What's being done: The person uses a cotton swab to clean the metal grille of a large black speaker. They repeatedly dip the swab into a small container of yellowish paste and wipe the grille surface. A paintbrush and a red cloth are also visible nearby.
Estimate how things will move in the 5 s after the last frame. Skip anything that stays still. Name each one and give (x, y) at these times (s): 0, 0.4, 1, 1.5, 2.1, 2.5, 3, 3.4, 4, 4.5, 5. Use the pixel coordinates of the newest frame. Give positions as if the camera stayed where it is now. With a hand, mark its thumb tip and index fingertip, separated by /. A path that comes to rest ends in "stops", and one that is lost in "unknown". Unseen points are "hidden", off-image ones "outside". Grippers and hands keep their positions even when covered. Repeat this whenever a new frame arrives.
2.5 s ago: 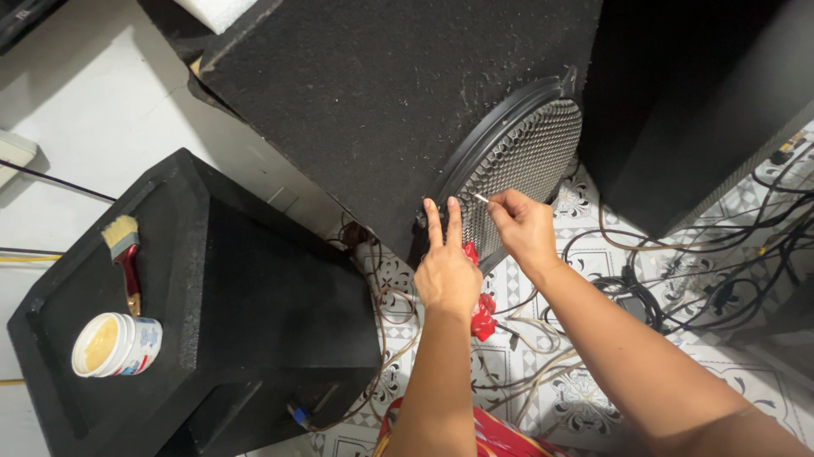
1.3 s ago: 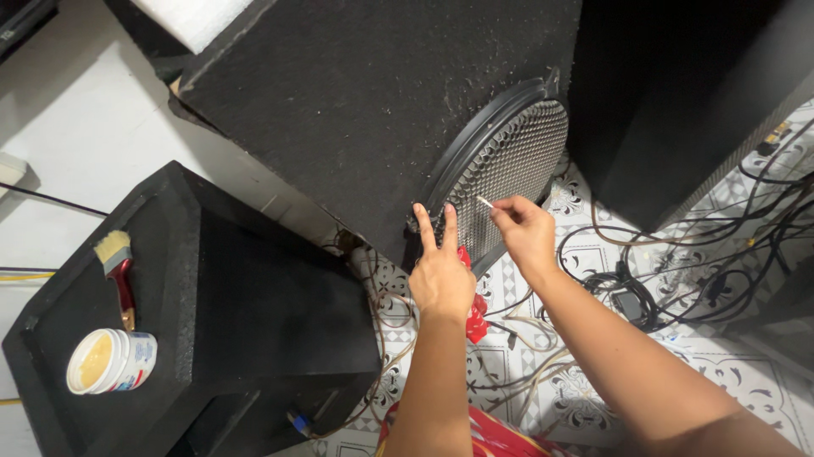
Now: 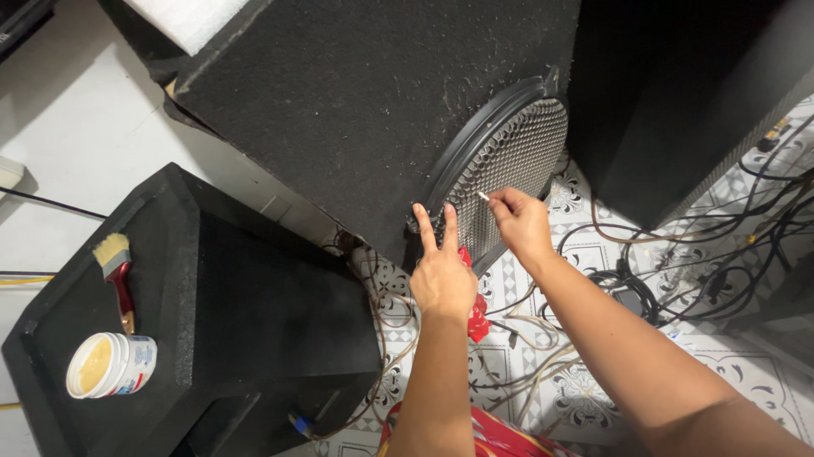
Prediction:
white cotton swab: (488, 199) (489, 198) (485, 202) (489, 198) (493, 197) (493, 196) (505, 200) (496, 198) (496, 196) (494, 196) (522, 201)
right hand: (492, 201)/(489, 202) (493, 202)/(489, 204) (489, 204)/(486, 207) (493, 200)/(490, 205) (498, 199)/(496, 201) (498, 200)/(495, 205) (508, 201)/(504, 204) (501, 198)/(497, 204) (503, 198)/(500, 197) (498, 198)/(494, 201) (526, 205)/(525, 188)

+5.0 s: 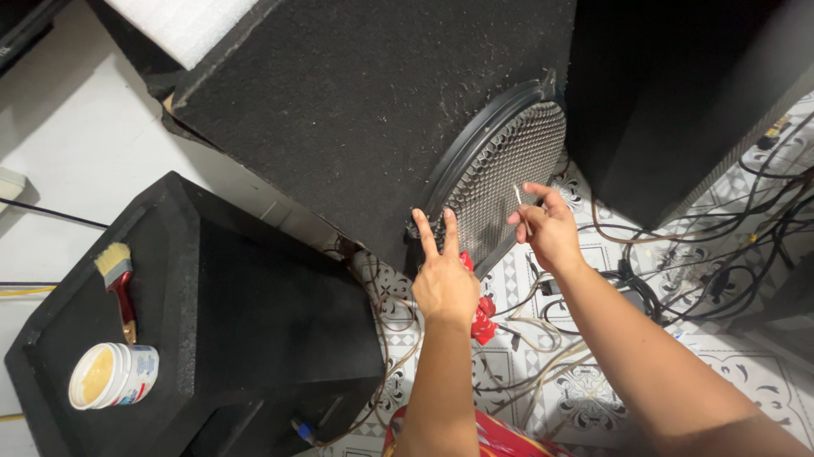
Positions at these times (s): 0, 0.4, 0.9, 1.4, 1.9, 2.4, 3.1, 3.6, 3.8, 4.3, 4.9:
white cotton swab: (520, 203) (518, 209) (500, 218) (476, 218) (370, 275) (222, 308) (174, 305) (142, 303) (250, 281) (500, 221) (494, 205)
red patterned cloth: (483, 314) (483, 318) (479, 314) (457, 339) (398, 386) (324, 414) (344, 413) (334, 407) (326, 393) (427, 326) (461, 258)
left hand: (460, 276)/(447, 211) (458, 275)/(446, 211) (455, 276)/(445, 210) (453, 291)/(453, 293) (368, 331)/(367, 322) (277, 371)/(222, 355) (272, 371)/(201, 342) (275, 367)/(199, 337) (275, 341)/(257, 319) (421, 252)/(422, 231) (424, 215)/(420, 182)
right hand: (525, 208)/(524, 191) (522, 210)/(513, 215) (509, 224)/(499, 219) (485, 212)/(471, 218) (378, 270)/(366, 275) (226, 313)/(222, 315) (165, 300)/(162, 299) (151, 296)/(155, 305) (260, 276)/(252, 287) (505, 223)/(498, 216) (500, 209)/(495, 207)

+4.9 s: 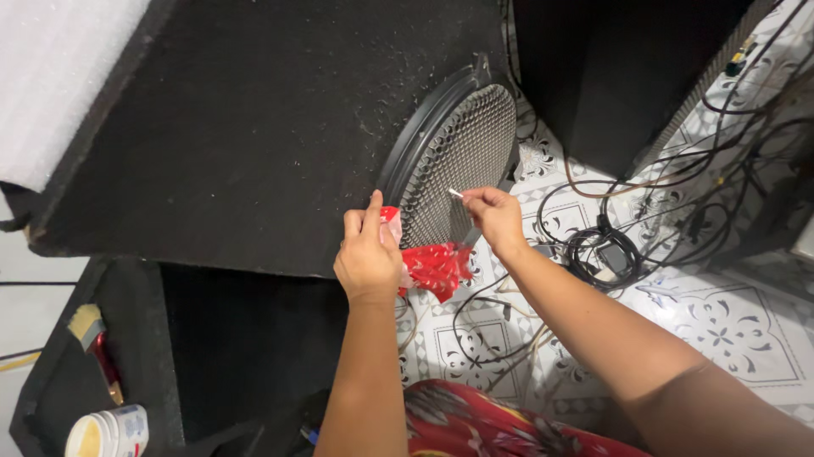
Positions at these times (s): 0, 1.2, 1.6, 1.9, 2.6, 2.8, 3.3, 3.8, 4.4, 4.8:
red patterned cloth: (427, 264) (424, 277) (425, 278) (428, 279) (431, 283) stops
left hand: (386, 227)/(377, 195) (383, 235)/(378, 198) (384, 237)/(379, 200) (390, 232)/(378, 200) (402, 223)/(373, 198) stops

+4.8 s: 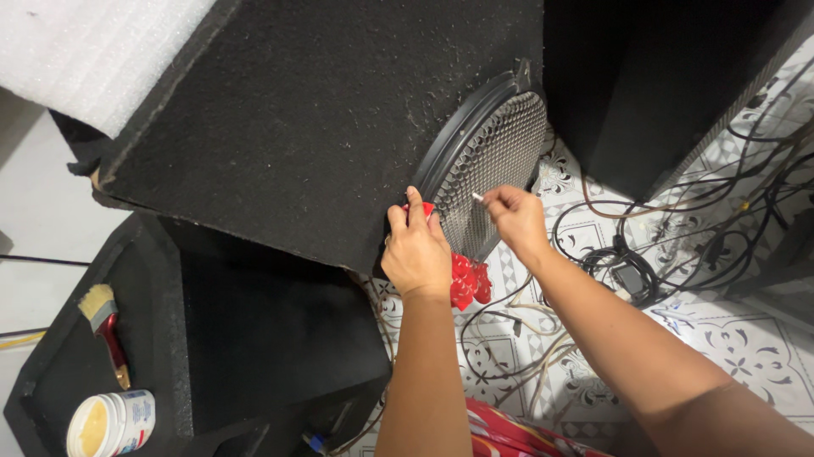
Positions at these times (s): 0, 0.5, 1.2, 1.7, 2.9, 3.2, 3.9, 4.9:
white cotton swab: (482, 198) (485, 203) (484, 200) (477, 205) (472, 210) (477, 207) (474, 209) (470, 214)

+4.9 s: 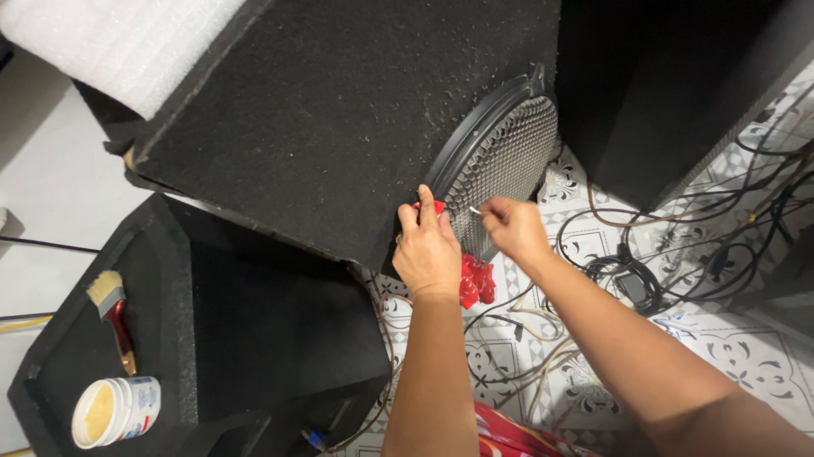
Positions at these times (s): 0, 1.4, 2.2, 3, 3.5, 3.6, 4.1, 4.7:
right hand: (490, 213)/(486, 211) (481, 218)/(478, 217) stops

